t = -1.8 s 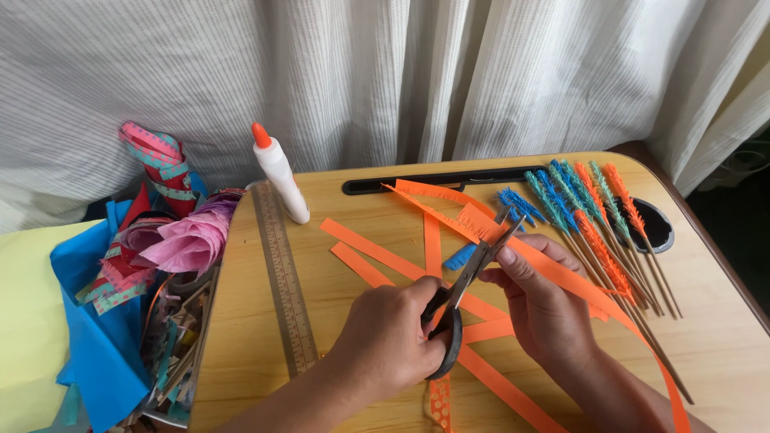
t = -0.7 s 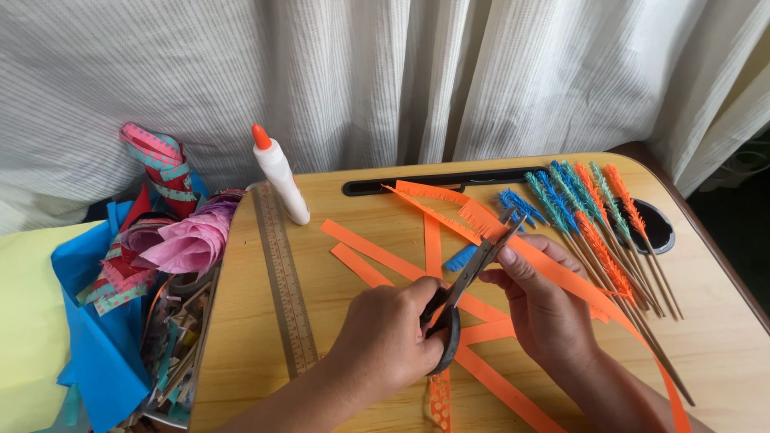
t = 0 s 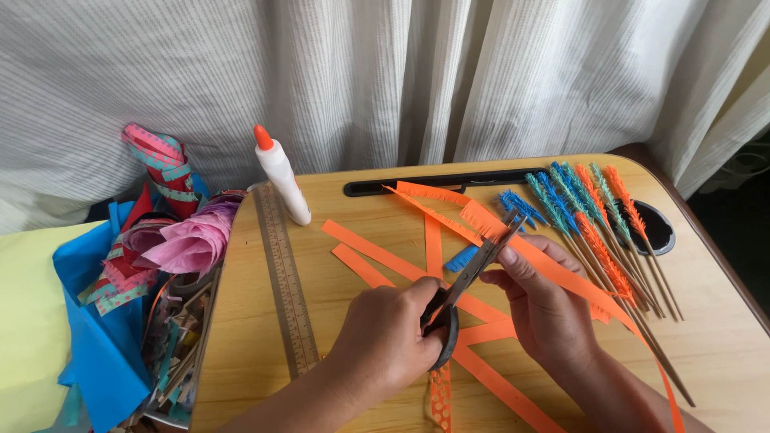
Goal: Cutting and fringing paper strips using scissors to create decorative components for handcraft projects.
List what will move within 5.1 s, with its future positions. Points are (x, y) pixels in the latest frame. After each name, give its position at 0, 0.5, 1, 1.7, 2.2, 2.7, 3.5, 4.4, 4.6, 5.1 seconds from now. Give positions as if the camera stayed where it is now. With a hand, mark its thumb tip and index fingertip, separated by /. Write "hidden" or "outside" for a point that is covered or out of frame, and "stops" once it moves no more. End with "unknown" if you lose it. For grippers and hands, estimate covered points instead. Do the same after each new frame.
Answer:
left hand: (442, 316)/(431, 312) (447, 328)/(438, 328) (446, 322)/(442, 320) (441, 312)/(429, 310) (446, 318)/(442, 308) (444, 322)/(447, 310) (444, 322)/(448, 314) (438, 314)/(421, 316) (445, 318)/(446, 315) (442, 316)/(425, 322)
right hand: (505, 253)/(504, 254) (504, 253)/(501, 255) (507, 255)/(524, 242) stops

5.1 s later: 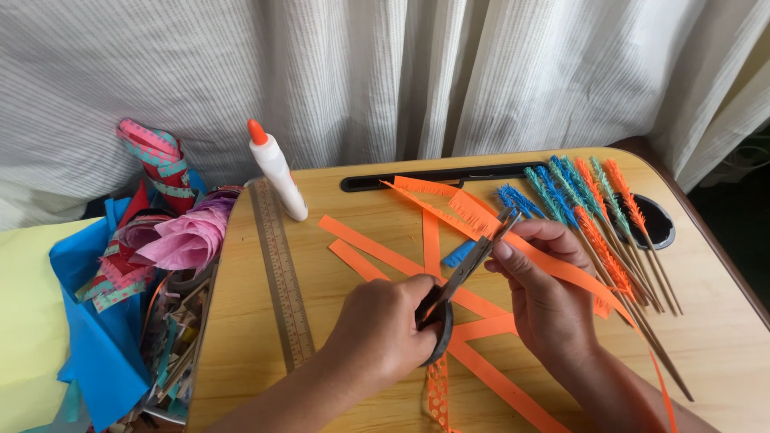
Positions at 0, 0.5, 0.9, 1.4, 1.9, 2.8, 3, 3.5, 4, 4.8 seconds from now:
plain orange paper strip: (467, 355) (467, 355) (467, 355) (467, 355) (467, 355) (467, 355) (467, 355) (467, 355) (459, 373) (459, 373)
left hand: (438, 312)/(421, 319) (436, 308)/(424, 308) (436, 309)/(422, 310) (438, 319)/(427, 319) (435, 315)/(417, 322) (432, 310)/(420, 309) (433, 312)/(420, 308) (436, 318)/(419, 304) (440, 320)/(421, 317) (432, 307)/(415, 303)

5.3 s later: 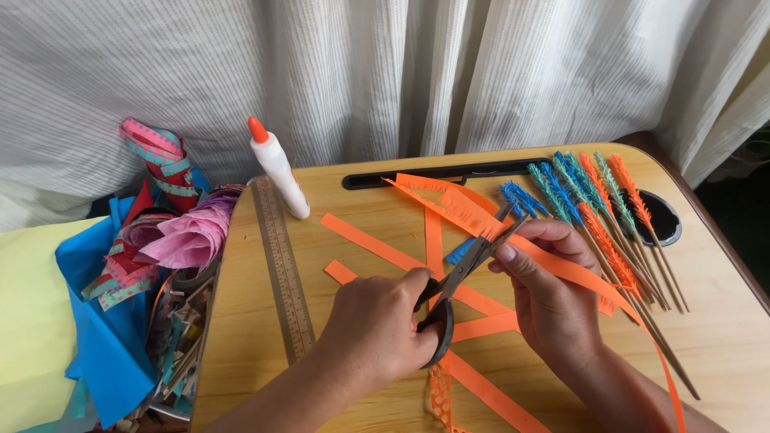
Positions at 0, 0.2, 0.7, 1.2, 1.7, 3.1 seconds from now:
left hand: (437, 312)/(417, 308) (440, 314)/(421, 318) (434, 309)/(415, 308) (436, 312)/(416, 310) (439, 317)/(414, 323) (438, 313)/(419, 313)

